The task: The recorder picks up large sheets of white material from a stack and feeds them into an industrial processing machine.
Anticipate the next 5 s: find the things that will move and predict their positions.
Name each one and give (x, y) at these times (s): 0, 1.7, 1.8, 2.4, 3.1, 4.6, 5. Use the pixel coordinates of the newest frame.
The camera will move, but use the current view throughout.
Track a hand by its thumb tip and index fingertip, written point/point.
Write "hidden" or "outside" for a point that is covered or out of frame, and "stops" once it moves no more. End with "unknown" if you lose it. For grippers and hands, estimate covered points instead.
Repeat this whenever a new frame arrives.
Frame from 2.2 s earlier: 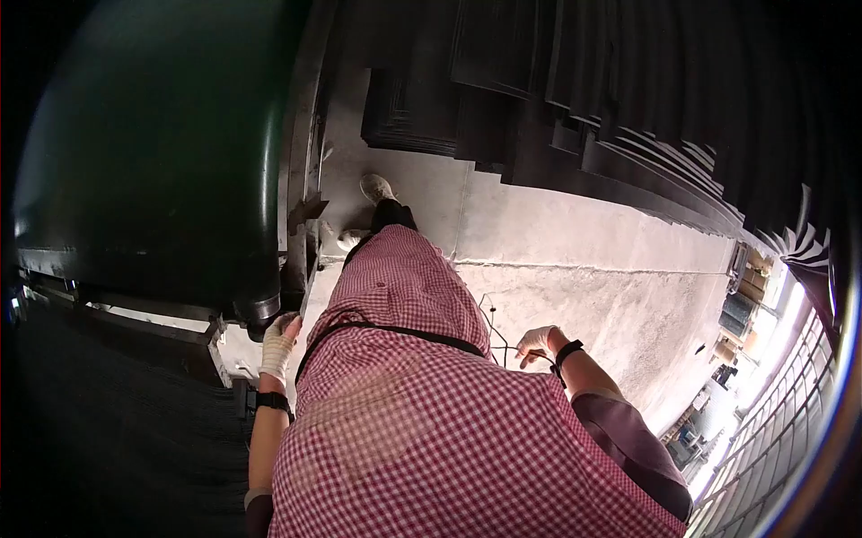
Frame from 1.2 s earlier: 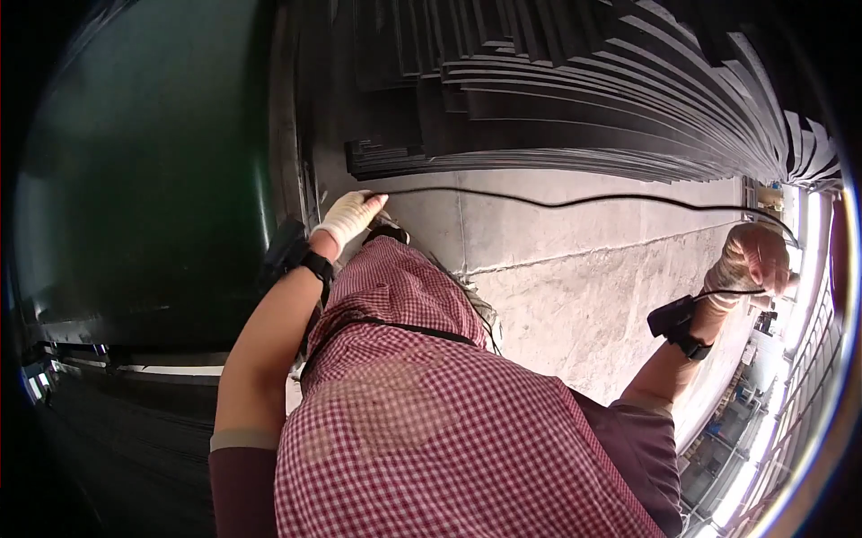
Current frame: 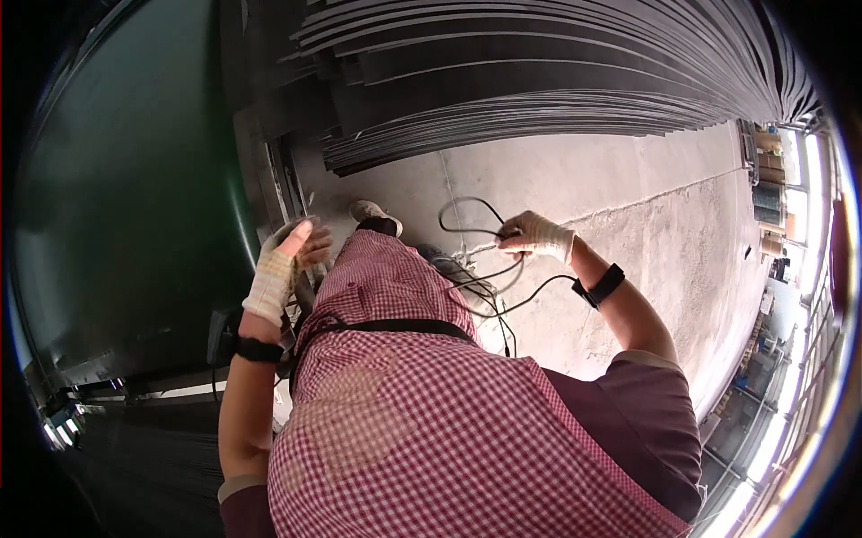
left hand: (305, 223)/(314, 219) outside outside outside (188, 499)/(186, 488) (169, 278)/(181, 272) (281, 393)/(287, 382)

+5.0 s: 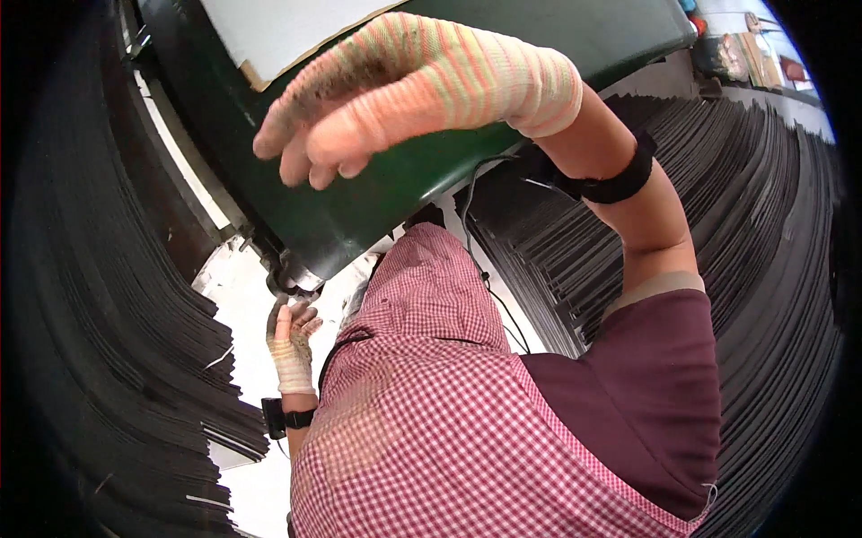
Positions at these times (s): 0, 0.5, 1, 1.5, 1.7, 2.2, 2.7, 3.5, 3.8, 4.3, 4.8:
left hand: (284, 305)/(287, 293) (257, 433)/(244, 413) outside outside outside outside unknown

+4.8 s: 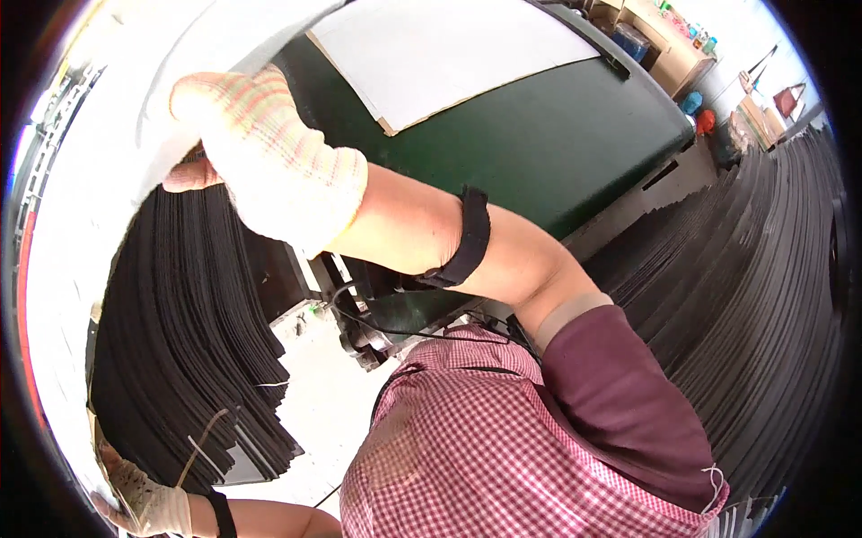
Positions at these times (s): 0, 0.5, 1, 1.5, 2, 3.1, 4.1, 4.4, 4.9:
large wrinkled white sheet: (128, 101) (204, 104) (210, 91) (207, 92) (210, 92) (184, 132) (212, 96) stops
left hand: (95, 490)/(82, 459) (126, 512)/(104, 484) (115, 489)/(106, 467) (119, 485)/(109, 459) (123, 481)/(114, 454) (135, 480)/(121, 446) (131, 478)/(121, 449) (131, 476)/(121, 446) (128, 476)/(114, 459)
right hand: (182, 153)/(182, 121) (238, 177)/(218, 151) (245, 159)/(240, 164) (249, 152)/(247, 154) (266, 154)/(261, 153) (282, 132)/(275, 133) (276, 147)/(272, 147) (270, 150)/(271, 146) (264, 160)/(264, 148)

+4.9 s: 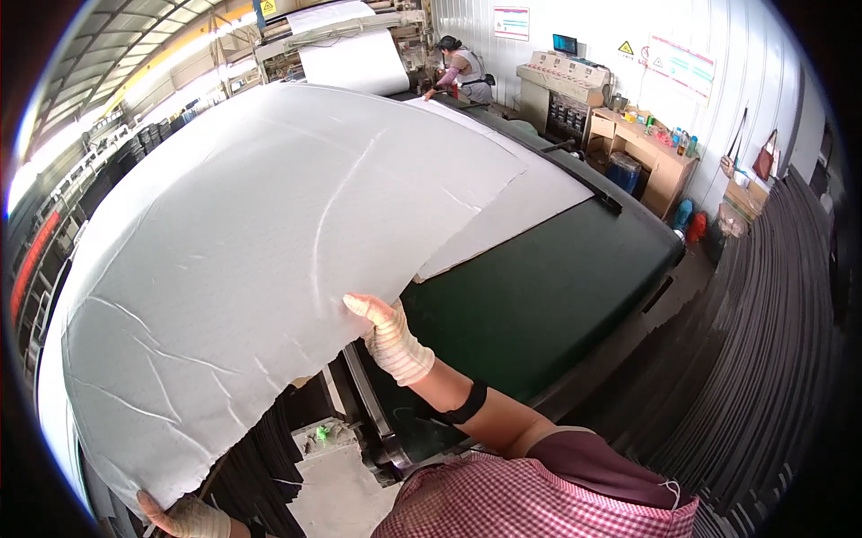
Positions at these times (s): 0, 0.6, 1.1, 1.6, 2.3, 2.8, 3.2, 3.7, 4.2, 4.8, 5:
large wrinkled white sheet: (269, 215) (282, 207) (282, 205) (283, 205) (284, 204) (280, 214) (266, 220) (317, 219) (361, 227) (422, 260) (451, 262)
left hand: (144, 495)/(129, 476) (142, 495)/(126, 479) (142, 496)/(125, 479) (144, 495)/(122, 474) (142, 494)/(127, 479) (134, 495)/(123, 469) (137, 500)/(130, 471) (451, 459)/(420, 405) (216, 262)/(227, 258) (353, 337)/(346, 310) (383, 320)/(379, 298)
right hand: (351, 298)/(346, 289) (349, 302)/(342, 296) (349, 300)/(345, 292) (350, 301)/(344, 295) (348, 302)/(342, 299) (347, 302)/(343, 300) (354, 302)/(351, 295) (473, 274)/(463, 276) (525, 327)/(507, 310) (610, 430)/(595, 406) (602, 443)/(590, 423)

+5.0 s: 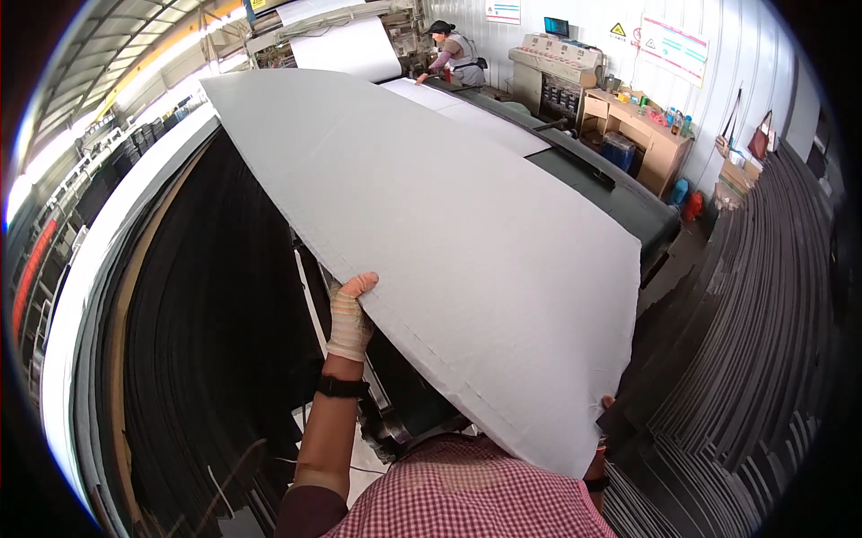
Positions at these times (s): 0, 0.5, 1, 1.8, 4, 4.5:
large wrinkled white sheet: (438, 222) (478, 219) (496, 217) (495, 230) (541, 291) (567, 278)
left hand: (371, 279)/(368, 260) (401, 257)/(399, 247) (420, 251)/(423, 249) (423, 334)/(453, 327) (529, 382)/(534, 362) (552, 390)/(551, 376)
right hand: (600, 410)/(588, 390) (596, 390)/(586, 376) (590, 388)/(583, 381) (581, 397)/(575, 399) (720, 375)/(704, 348) (725, 370)/(710, 342)

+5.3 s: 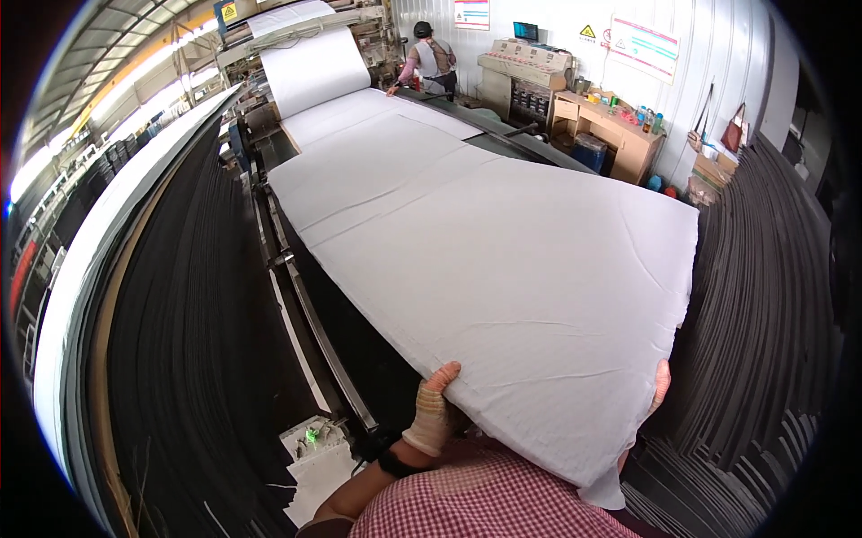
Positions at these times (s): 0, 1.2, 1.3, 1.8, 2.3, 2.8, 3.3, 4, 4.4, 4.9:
large wrinkled white sheet: (478, 256) (425, 249) (421, 252) (404, 239) (408, 254) (404, 275) (403, 266) (401, 258) (409, 250) (417, 243)
left hand: (457, 365)/(466, 354) (339, 411)/(345, 409) (332, 415)/(339, 411) (342, 429)/(337, 422) (301, 460)/(302, 461) (294, 484)/(287, 478) (288, 479)/(293, 480) (297, 471)/(288, 463) (305, 461)/(296, 455) (322, 459)/(313, 452)

